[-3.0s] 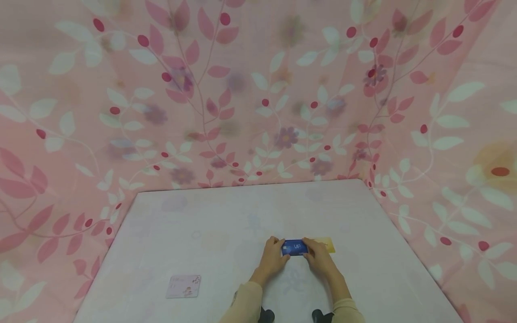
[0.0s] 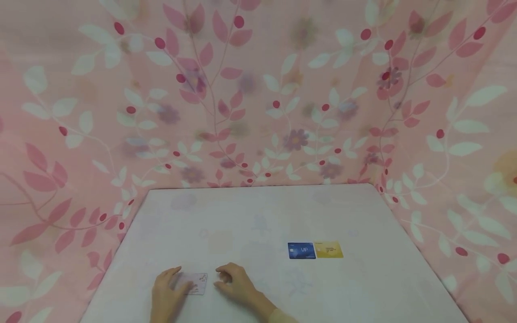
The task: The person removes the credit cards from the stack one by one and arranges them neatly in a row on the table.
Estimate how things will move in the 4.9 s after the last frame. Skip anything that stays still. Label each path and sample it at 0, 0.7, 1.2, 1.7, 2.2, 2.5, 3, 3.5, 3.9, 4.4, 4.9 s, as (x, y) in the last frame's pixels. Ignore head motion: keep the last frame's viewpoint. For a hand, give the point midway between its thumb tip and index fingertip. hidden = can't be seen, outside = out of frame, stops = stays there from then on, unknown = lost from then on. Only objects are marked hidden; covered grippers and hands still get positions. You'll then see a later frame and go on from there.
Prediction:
pale pink floral card: (191, 283) (188, 284) (187, 283) (188, 282) (187, 283) (188, 282) (187, 283) (186, 283) (186, 283) (190, 279) (198, 275)
left hand: (182, 277) (178, 287) (179, 287) (181, 284) (181, 285) (181, 284) (180, 285) (179, 285) (178, 285) (180, 283) (184, 280)
right hand: (213, 279) (190, 288) (193, 285) (192, 286) (192, 286) (192, 286) (192, 287) (191, 286) (192, 286) (196, 281) (204, 276)

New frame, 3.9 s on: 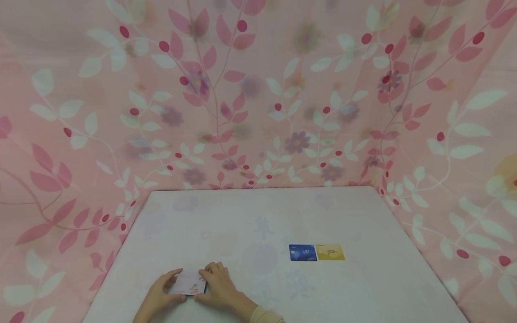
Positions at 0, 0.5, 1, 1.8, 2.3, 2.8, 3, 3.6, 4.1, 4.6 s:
pale pink floral card: (188, 284) (192, 279) (200, 275) (214, 269) (221, 266) (228, 261) (230, 260) (240, 255) (245, 253) (250, 252)
left hand: (180, 286) (182, 284) (186, 281) (202, 274) (210, 270) (216, 265) (219, 264) (228, 258) (234, 256) (237, 254)
right hand: (193, 287) (198, 282) (205, 277) (221, 270) (229, 267) (235, 262) (238, 261) (246, 256) (251, 254) (255, 253)

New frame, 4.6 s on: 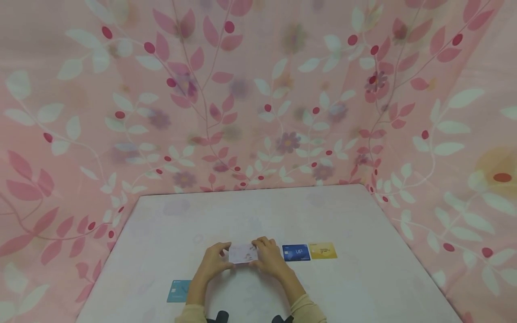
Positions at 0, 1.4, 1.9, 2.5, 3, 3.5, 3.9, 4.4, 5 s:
pale pink floral card: (243, 254) (254, 252) (256, 253) (257, 254) (258, 254) (261, 253) (262, 254) (263, 254) (267, 254)
left hand: (231, 256) (243, 254) (245, 256) (245, 256) (247, 257) (250, 256) (250, 257) (253, 256) (255, 256)
right hand: (249, 255) (259, 253) (261, 254) (262, 255) (262, 255) (264, 256) (264, 256) (267, 256) (271, 255)

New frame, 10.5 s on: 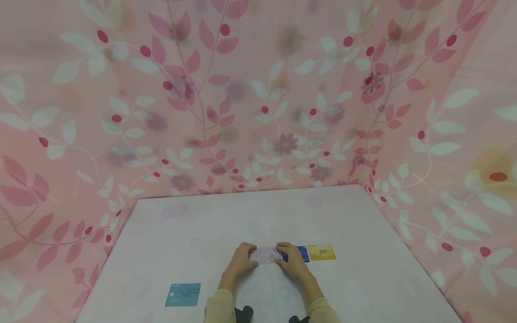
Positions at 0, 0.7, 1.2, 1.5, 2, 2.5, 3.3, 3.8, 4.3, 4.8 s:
left hand: (255, 258) (252, 256) (232, 262) (221, 269) (201, 278) (188, 288) (179, 295) (177, 296) (172, 299) (171, 299)
right hand: (274, 255) (281, 251) (274, 261) (263, 270) (244, 278) (221, 285) (187, 305) (183, 303) (184, 298) (185, 298)

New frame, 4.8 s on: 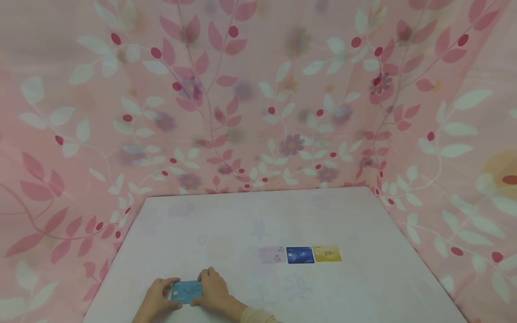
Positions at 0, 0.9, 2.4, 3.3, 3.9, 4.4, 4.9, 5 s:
teal VIP card: (187, 292) (186, 291) (198, 274) (207, 266) (214, 261) (220, 259) stops
left hand: (177, 295) (178, 295) (186, 278) (196, 269) (204, 265) (210, 263) (214, 262) (215, 262)
right hand: (191, 295) (191, 292) (204, 275) (215, 267) (222, 263) (227, 261) (231, 260) (231, 260)

